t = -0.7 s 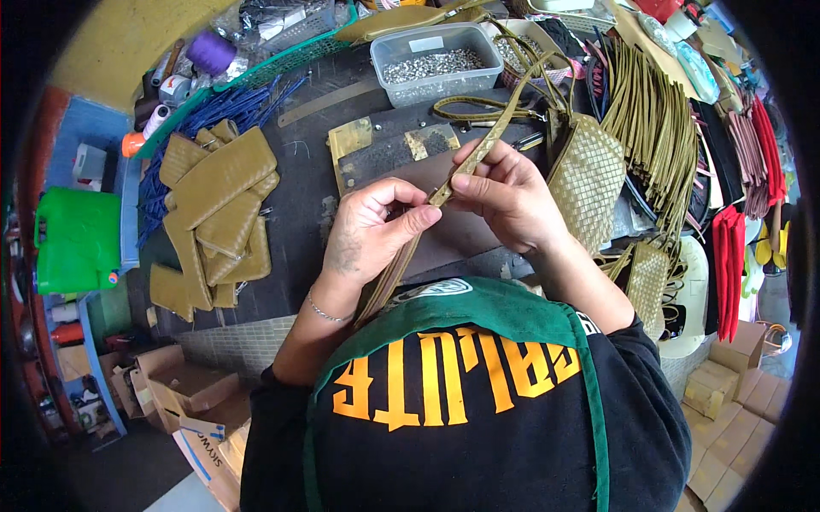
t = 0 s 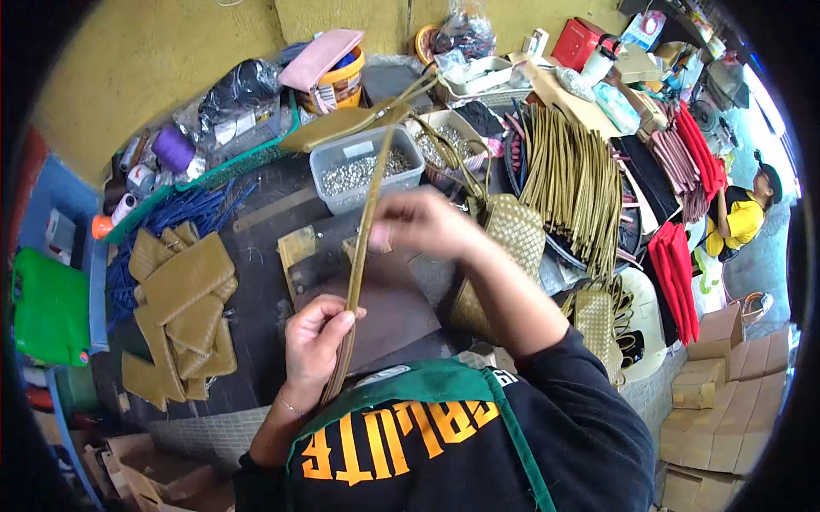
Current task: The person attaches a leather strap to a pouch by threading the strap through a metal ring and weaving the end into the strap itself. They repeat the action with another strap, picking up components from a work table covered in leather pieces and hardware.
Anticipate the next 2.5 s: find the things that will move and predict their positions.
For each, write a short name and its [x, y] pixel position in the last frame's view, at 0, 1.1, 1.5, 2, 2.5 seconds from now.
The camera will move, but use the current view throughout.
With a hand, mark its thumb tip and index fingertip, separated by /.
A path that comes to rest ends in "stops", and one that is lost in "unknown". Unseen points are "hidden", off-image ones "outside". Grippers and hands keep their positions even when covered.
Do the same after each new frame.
long olive leather strap: [355, 284] [361, 275] [362, 272] [367, 267] [369, 267]
looped olive pouch strap: [451, 156] [451, 156] [447, 145] [447, 142] [479, 133]
right hand: [385, 229]/[381, 217] [454, 139]/[462, 129] [455, 144]/[460, 141] [445, 127]/[443, 131] [483, 103]/[474, 103]

